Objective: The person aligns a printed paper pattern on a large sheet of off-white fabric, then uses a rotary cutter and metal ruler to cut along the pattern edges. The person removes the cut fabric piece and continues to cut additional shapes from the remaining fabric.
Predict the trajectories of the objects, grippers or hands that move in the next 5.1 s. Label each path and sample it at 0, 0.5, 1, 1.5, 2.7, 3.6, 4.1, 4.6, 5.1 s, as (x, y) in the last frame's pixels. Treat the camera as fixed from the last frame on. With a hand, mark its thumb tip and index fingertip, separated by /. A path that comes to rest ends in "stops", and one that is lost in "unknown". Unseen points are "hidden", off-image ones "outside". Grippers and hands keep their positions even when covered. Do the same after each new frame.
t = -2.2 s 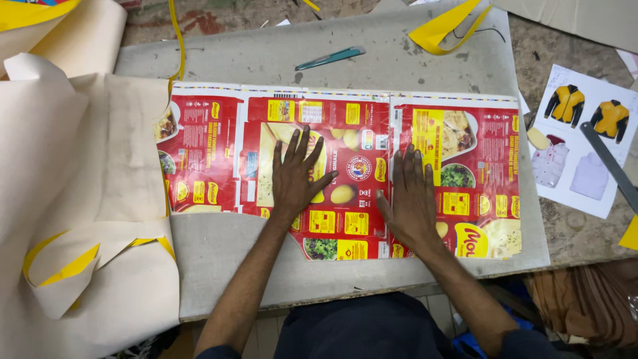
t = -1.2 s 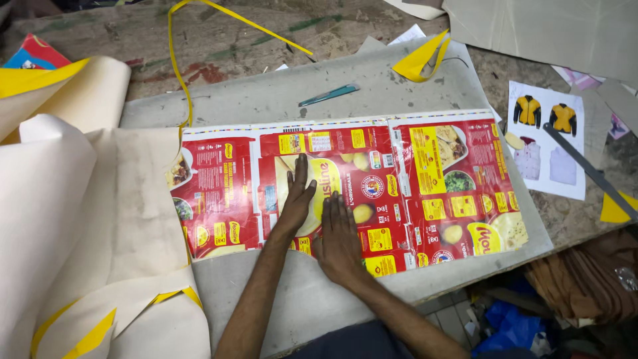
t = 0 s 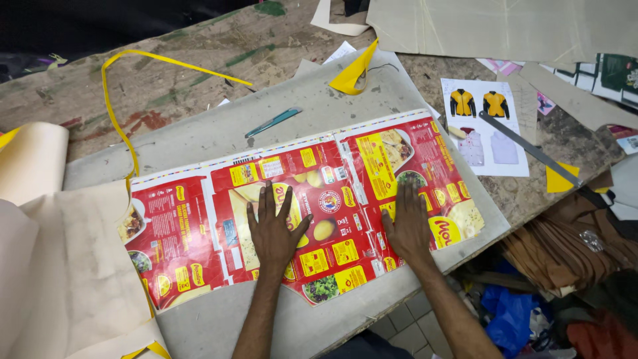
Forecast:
red and yellow printed cardboard pattern: (307, 207) (307, 207) (323, 213) (350, 211) (352, 203) (364, 194) (410, 110) (442, 53) (427, 79)
right hand: (385, 207)/(406, 179) (434, 219)/(440, 196) (454, 219)/(474, 194) (408, 278)/(398, 265) (474, 211)/(472, 191) (476, 183)/(456, 169) unknown

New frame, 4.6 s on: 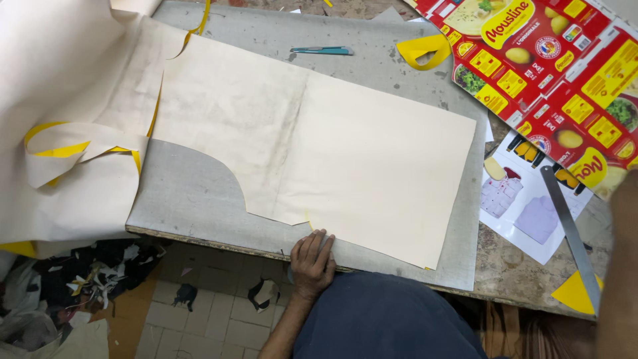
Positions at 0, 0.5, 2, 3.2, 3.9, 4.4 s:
red and yellow printed cardboard pattern: (548, 70) (512, 95) stops
pale yellow tailor's chalk: (494, 169) (491, 165) (374, 242) (355, 226) (340, 188) (330, 167)
right hand: (604, 167)/(612, 160) (488, 174)/(493, 161) (373, 246)/(379, 226) (355, 233)/(354, 216) (338, 194)/(337, 177) (328, 173)/(327, 155)

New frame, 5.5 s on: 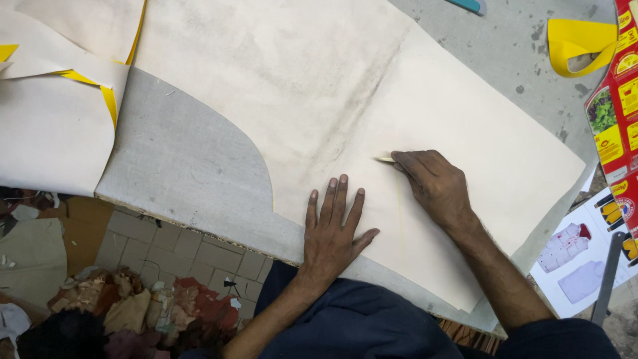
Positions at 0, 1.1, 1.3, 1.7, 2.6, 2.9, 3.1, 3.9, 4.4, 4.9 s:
pale yellow tailor's chalk: (385, 158) (314, 159) (287, 156) (231, 183) (258, 150) (278, 152) (337, 156) (404, 162) (409, 242) (421, 300)
left hand: (378, 232)/(361, 192) (377, 232)/(358, 194) (375, 232)/(355, 200) (372, 229)/(352, 188) (373, 233)/(353, 200) (374, 232)/(352, 203) (378, 232)/(360, 190) (390, 243)/(376, 189) stops
right hand: (399, 167)/(396, 154) (337, 165)/(327, 150) (310, 164)/(300, 149) (254, 188)/(243, 177) (276, 156)/(269, 144) (301, 161)/(290, 146) (360, 168)/(352, 151) (403, 170)/(409, 149) (408, 253)/(411, 237) (419, 310)/(431, 291)

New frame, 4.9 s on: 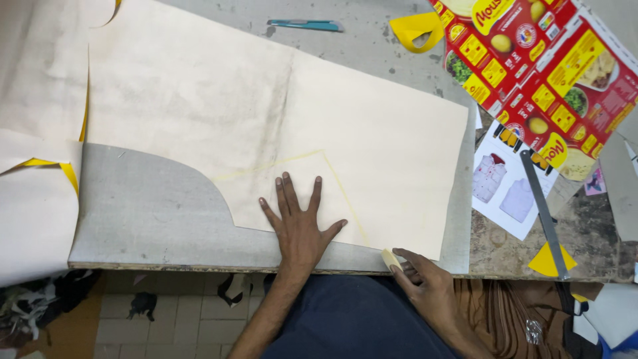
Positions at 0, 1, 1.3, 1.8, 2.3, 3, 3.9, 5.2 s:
pale yellow tailor's chalk: (391, 259) (481, 210) stops
metal ruler: (544, 214) (544, 205) (544, 210) (538, 194) (441, 163) (436, 167) (434, 173) (436, 142)
teal utility knife: (305, 25) (305, 25) (305, 25) (305, 25) (305, 25) (305, 25) (305, 25) (309, 11)
left hand: (346, 222)/(318, 178) (404, 198)/(408, 169) (411, 187)/(416, 153) (408, 190)/(424, 144) (429, 153)/(434, 124) (431, 166)/(447, 128) (434, 170)/(449, 129) (427, 154)/(444, 127)
right hand: (396, 273)/(399, 252) (557, 255)/(573, 244) (554, 258)/(570, 249) (573, 241)/(577, 236) (444, 205)/(447, 192) (421, 232)/(437, 221) (416, 235)/(430, 229) (308, 25)/outside

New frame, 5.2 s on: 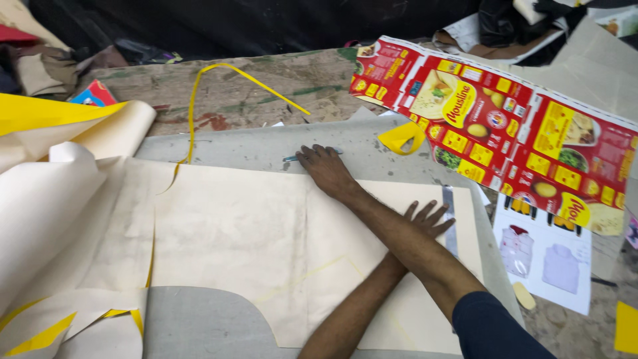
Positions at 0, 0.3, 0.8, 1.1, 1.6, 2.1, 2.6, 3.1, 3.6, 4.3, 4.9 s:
metal ruler: (451, 234) (447, 236) (445, 259) (457, 261) (456, 262) (459, 262) (461, 268) (456, 254) (457, 252) (455, 238) (456, 251)
teal utility knife: (312, 155) (316, 155) (487, 209) (473, 215) (465, 206) (470, 235) (481, 321) (478, 320) outside (492, 324) outside
yellow and off-white fabric strip: hidden hidden hidden hidden hidden hidden (491, 259) (491, 259) (491, 259) (475, 298) outside
left hand: (446, 247)/(452, 220) (442, 247)/(446, 219) (442, 277)/(440, 217) (452, 284)/(451, 215) (448, 291)/(451, 216) (452, 294)/(454, 217) (456, 289)/(455, 217) (454, 283)/(476, 252) (453, 281)/(475, 247) (452, 276)/(452, 228) (448, 277)/(457, 227)
right hand: (313, 167)/(301, 153) (316, 156)/(311, 150) (477, 200)/(481, 182) (468, 222)/(473, 206) (458, 211)/(462, 194) (465, 239)/(468, 220) (473, 328)/(477, 303) (470, 323)/(473, 301) outside/(490, 341) (475, 326)/(495, 310) outside

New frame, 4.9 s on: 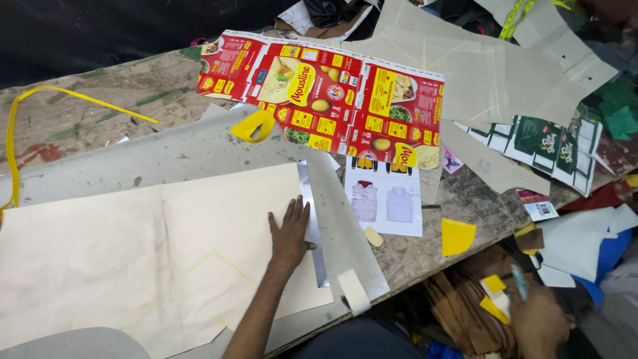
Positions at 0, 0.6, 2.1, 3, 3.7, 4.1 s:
metal ruler: (313, 224) (312, 216) (317, 214) (314, 240) (265, 316) (262, 309)
teal utility knife: (519, 282) (450, 164) (412, 195) (369, 275) (318, 339) (315, 334)
left hand: (312, 250)/(308, 204) (309, 240)/(307, 220) (316, 222)/(304, 211) (328, 258)/(308, 244) (239, 301)/(214, 286) (246, 304)/(207, 277)
right hand: (508, 288)/(522, 285) (438, 166)/(439, 166) (405, 199)/(401, 191) (363, 286)/(355, 279) (314, 347)/(310, 339) (312, 341)/(307, 332)

